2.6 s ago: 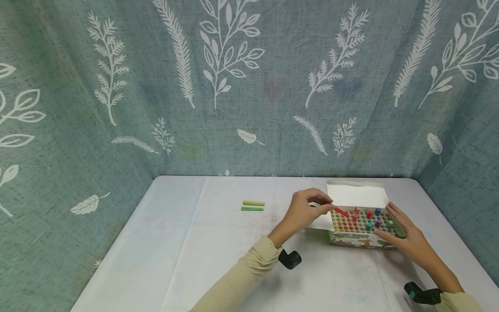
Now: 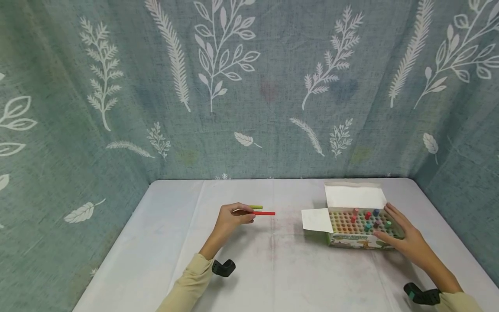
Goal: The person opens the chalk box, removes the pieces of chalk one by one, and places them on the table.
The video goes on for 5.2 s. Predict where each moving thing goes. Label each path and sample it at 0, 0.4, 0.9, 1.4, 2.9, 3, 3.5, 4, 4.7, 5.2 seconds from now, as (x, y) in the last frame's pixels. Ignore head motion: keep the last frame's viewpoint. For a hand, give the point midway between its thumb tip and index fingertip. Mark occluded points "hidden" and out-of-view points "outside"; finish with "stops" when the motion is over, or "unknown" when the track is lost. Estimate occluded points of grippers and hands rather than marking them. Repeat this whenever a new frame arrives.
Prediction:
red chalk stick: (263, 213) (257, 215) (252, 217) (251, 219) hidden hidden (252, 219) stops
left hand: (245, 212) (239, 215) (235, 214) (235, 216) (265, 207) (270, 206) (297, 204) (319, 206) (347, 213) (346, 215)

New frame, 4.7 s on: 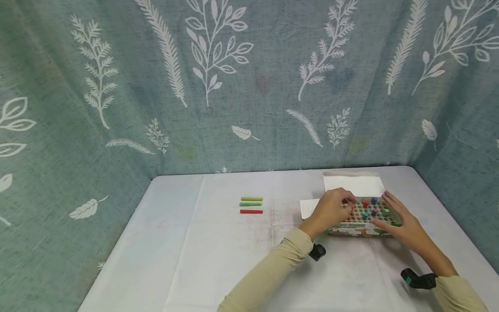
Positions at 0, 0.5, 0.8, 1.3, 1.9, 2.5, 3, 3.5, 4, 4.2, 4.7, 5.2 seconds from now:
coral chalk stick: hidden hidden hidden hidden (355, 198) (349, 198) (338, 197) (320, 202) (304, 207) (297, 208) (282, 210) (270, 214)
left hand: (343, 204) (343, 205) (344, 204) (345, 201) (348, 194) (336, 193) (320, 197) (302, 202) (286, 208) (279, 210) (265, 211) (253, 214)

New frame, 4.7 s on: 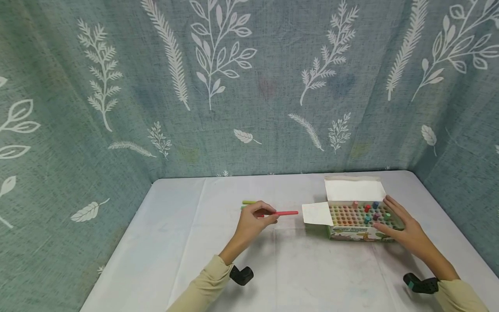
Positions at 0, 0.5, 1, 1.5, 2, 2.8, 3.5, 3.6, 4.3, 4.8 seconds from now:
coral chalk stick: (285, 213) (273, 217) (260, 220) (253, 223) stops
left hand: (268, 214) (255, 217) (243, 219) (236, 221) (235, 222) (239, 220) (263, 213) (267, 211) (301, 202) (323, 199)

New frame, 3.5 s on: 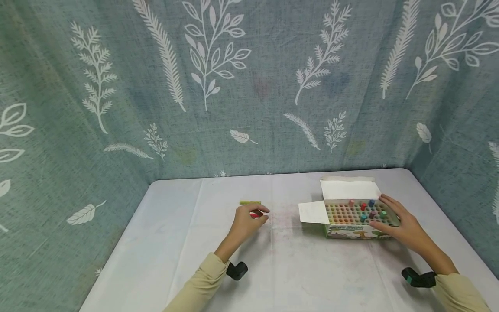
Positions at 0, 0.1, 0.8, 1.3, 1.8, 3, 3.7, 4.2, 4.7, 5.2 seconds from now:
left hand: (259, 213) (263, 211) (296, 201) (318, 198) (332, 199) (348, 206) stops

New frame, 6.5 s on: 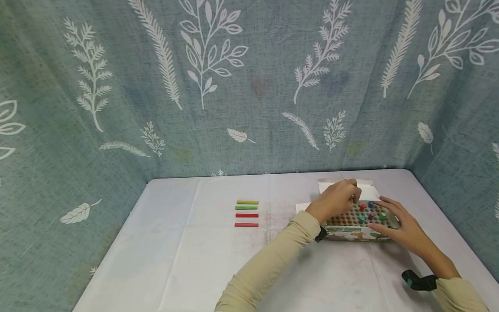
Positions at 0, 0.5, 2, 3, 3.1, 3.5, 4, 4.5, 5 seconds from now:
pale pink chalk stick: (352, 200) (351, 199) (328, 197) (292, 217) (291, 220) (281, 224) (265, 229) (253, 232) (247, 233)
left hand: (343, 200) (344, 197) (311, 194) (278, 213) (277, 215) (265, 221) (251, 224) (239, 228) (232, 229)

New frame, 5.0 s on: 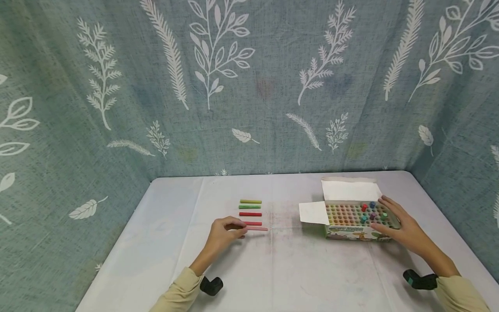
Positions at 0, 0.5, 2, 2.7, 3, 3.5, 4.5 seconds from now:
left hand: (237, 227) (232, 228) (243, 223) (275, 210) (287, 205) (304, 203) (334, 205)

